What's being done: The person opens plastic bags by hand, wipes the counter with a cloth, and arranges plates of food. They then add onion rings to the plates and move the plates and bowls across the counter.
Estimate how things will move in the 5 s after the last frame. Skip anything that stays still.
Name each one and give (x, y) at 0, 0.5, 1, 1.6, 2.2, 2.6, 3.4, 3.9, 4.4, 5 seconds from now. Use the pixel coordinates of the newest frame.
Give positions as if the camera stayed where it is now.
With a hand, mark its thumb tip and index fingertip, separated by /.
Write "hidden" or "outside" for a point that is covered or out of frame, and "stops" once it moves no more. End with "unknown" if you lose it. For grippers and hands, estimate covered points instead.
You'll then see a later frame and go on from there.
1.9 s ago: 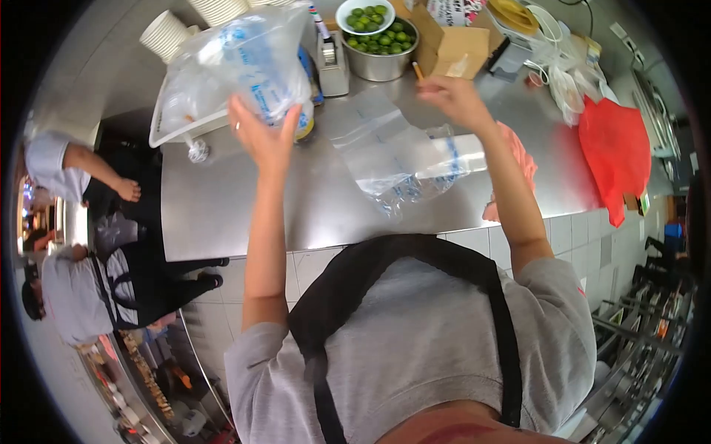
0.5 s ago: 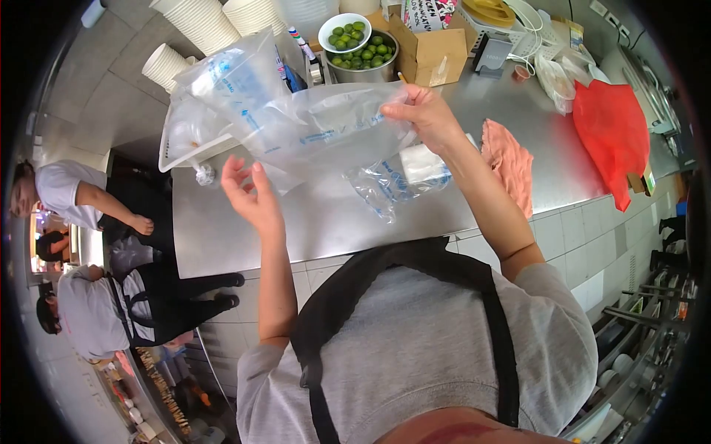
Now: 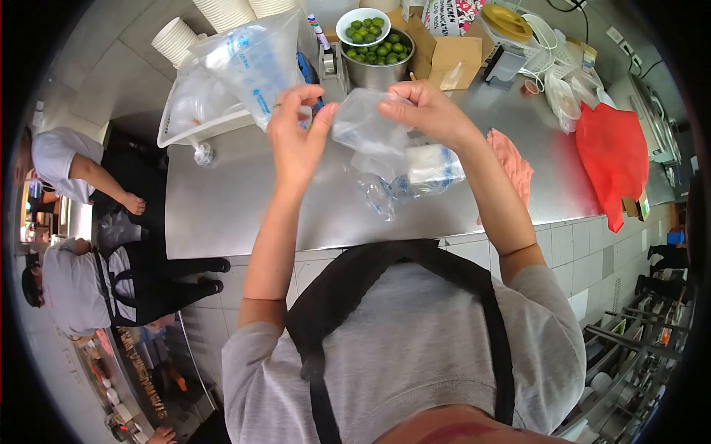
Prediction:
clear plastic bag with blue print: (370, 128) (364, 151) (313, 118) (242, 58) (265, 59) (257, 72) (254, 65) stops
clear plastic bag with blue print: hidden hidden hidden hidden hidden hidden hidden (495, 99) (444, 110) (399, 133)
yellow-labelled bottle covered with plastic bags: (261, 78) (261, 78) (261, 78) (261, 78) (270, 91) stops
left hand: (332, 98)/(328, 100) (352, 124)/(351, 130) (187, 78)/(194, 48) (232, 82)/(236, 72) (283, 69)/(240, 51) (298, 101)/(256, 90) (454, 174)/(456, 138) (449, 160)/(443, 113) (427, 148)/(448, 97) (395, 107)/(387, 115)
right hand: (380, 111)/(403, 117) (360, 74)/(369, 68) (283, 0)/(290, 12) (280, 26)/(283, 36) (269, 94)/(271, 55) (478, 98)/(478, 95) (462, 163)/(459, 157) (536, 81)/(541, 85) (441, 50)/(446, 58) (424, 91)/(417, 66)

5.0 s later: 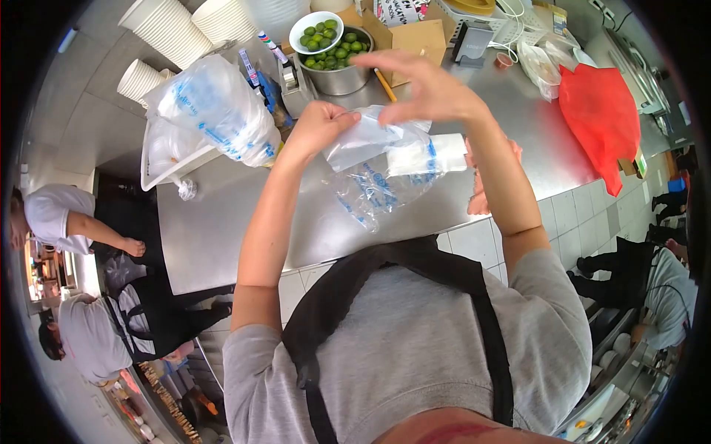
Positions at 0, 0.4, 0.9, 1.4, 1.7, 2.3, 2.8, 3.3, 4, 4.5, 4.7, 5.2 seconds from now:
clear plastic bag with blue print: (367, 139) (382, 107) (392, 138) (437, 80) (408, 93) (338, 62) (270, 206) (194, 178) (201, 101) (193, 101) (209, 97) (206, 98)
clear plastic bag with blue print: hidden hidden (381, 149) (369, 123) (363, 124) (348, 127) stops
left hand: (357, 113)/(351, 123) (347, 92)/(332, 61) (390, 97)/(377, 73) (332, 119)/(333, 103) (402, 74)/(397, 51) (287, 8)/(286, 5) (228, 168)/(237, 161) (107, 145)/(115, 141) (186, 114)/(189, 101) (155, 108)/(143, 96) (235, 107)/(201, 88) (334, 160)/(310, 129)
right hand: (378, 95)/(366, 69) (392, 82)/(398, 82) (390, 105)/(406, 97) (466, 37)/(474, 32) (418, 38)/(416, 26) (379, 122)/(372, 107) (303, 112)/(313, 101) (228, 60)/(210, 73) (245, 82)/(244, 80) (202, 104)/(202, 75) (228, 135)/(227, 91) (487, 132)/(492, 134)

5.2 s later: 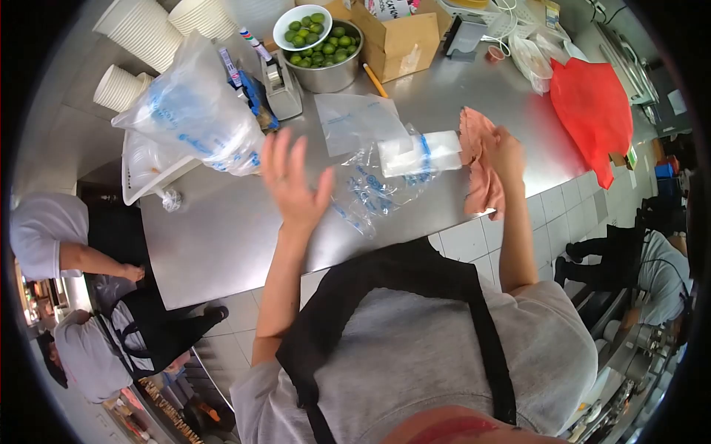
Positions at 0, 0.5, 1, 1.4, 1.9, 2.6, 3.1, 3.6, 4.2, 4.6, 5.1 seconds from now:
clear plastic bag with blue print: (358, 122) (379, 89) (346, 92) (361, 80) (337, 80) (390, 144) (332, 186) (232, 116) (209, 101) (192, 97) (189, 111)
left hand: (328, 167)/(302, 135) (370, 62)/(367, 67) (318, 67)/(304, 52) (335, 112)/(331, 101) (298, 94)/(290, 89) (333, 144)/(325, 139) (300, 165)/(283, 164) (125, 101)/(130, 101) (194, 142)/(195, 139) (206, 124)/(187, 110) (239, 147)/(207, 143)
right hand: (484, 131)/(488, 133) (458, 125)/(473, 87) (383, 65)/(382, 67) (422, 9)/(423, 3) (359, 111)/(369, 93) (353, 127)/(377, 118) (342, 130)/(342, 117) (191, 28)/(195, 31) (238, 93)/(245, 91) (202, 153)/(196, 105) (382, 109)/(384, 96)

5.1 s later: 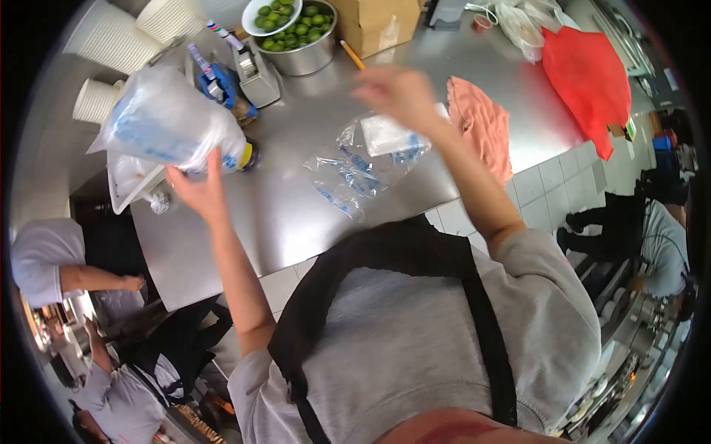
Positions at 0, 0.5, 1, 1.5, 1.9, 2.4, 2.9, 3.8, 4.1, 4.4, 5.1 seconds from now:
clear plastic bag with blue print: hidden hidden (427, 100) (377, 75) (314, 63) (306, 67) (359, 90) (342, 76) (360, 72) (278, 69) (196, 118)
clear plastic bag with blue print: hidden hidden hidden hidden hidden hidden hidden (302, 130) (302, 130) (302, 130) (309, 107)
left hand: (218, 146)/(185, 146) (415, 158)/(418, 129) (403, 156)/(404, 132) (351, 52)/(333, 34) (269, 54)/(275, 57) (260, 57)/(269, 59) (346, 87)/(336, 76) (303, 68)/(298, 69) (351, 78)/(336, 66) (223, 63)/(233, 69) (115, 133)/(130, 122)
right hand: (361, 89)/(363, 75) (432, 117)/(430, 110) (461, 60)/(458, 60) (366, 23)/(358, 26) (376, 29)/(363, 26) (351, 61)/(356, 47) (353, 63)/(354, 64) (366, 54)/(395, 49) (345, 23)/(353, 14) (303, 33)/outside (328, 137)/(313, 118)

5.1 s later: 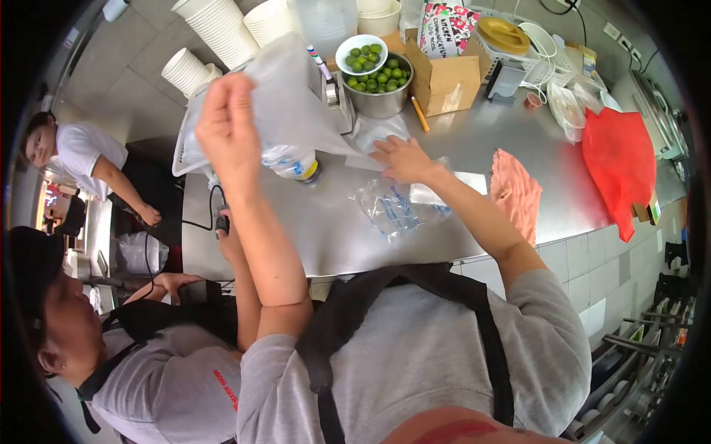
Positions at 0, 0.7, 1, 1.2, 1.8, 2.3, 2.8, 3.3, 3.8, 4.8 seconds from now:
clear plastic bag with blue print: (294, 105) (342, 181) (386, 157) (402, 163) (353, 62) (333, 62) (337, 73) (369, 54) stops
clear plastic bag with blue print: (375, 139) (416, 134) (416, 134) (416, 134) (416, 134) (416, 134) (416, 134) (460, 115) (461, 114) (479, 142)
yellow-labelled bottle covered with plastic bags: (289, 153) (324, 102) (350, 107) (350, 107) (350, 107) (350, 107) (357, 103) (395, 72) stops
left hand: (245, 77)/(256, 78) (301, 129)/(302, 122) (348, 104)/(347, 117) (360, 83)/(363, 96) (288, 39)/(298, 43) (290, 88)/(294, 87) (371, 107)/(347, 87) (472, 112)/(451, 75) (414, 87)/(411, 91) (466, 146)/(451, 137)
right hand: (383, 173)/(375, 154) (347, 145)/(359, 89) (422, 69)/(417, 53) (420, 115)/(409, 108) (362, 20)/(361, 23) (395, 67)/(387, 60) (376, 143)/(380, 105) (467, 124)/(456, 124) (516, 175)/(516, 162) (470, 123)/(473, 126)

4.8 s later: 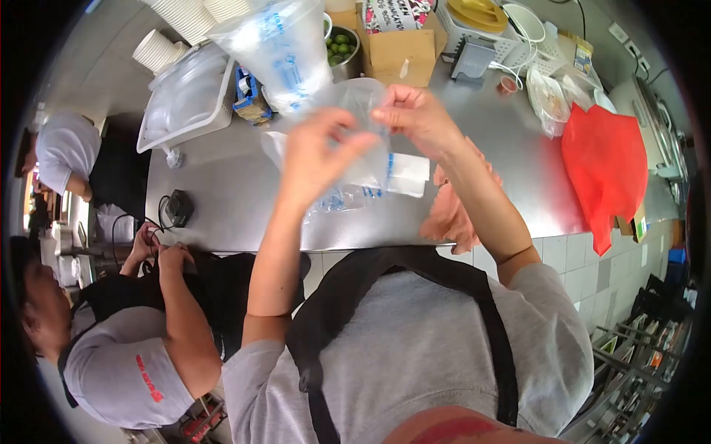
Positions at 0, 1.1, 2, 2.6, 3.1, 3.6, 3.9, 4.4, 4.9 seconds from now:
clear plastic bag with blue print: (350, 133) (327, 108) (260, 37) (248, 13) (254, 29) (284, 55) stops
clear plastic bag with blue print: hidden hidden hidden hidden hidden hidden hidden (416, 162) (442, 115)
left hand: (367, 133)/(352, 123) (252, 60)/(274, 77) (262, 88)/(265, 97) (269, 26)/(222, 18) (270, 53)/(229, 34) (304, 89)/(260, 75) (406, 167)/(403, 139) (406, 166)/(404, 147) (435, 128)/(413, 68)
right hand: (376, 106)/(385, 109) (421, 2)/(406, 32) (318, 29)/(317, 35) outside (297, 7)/outside (414, 133)/(426, 129) (443, 161)/(445, 157) (423, 136)/(426, 134) (424, 65)/(421, 74)

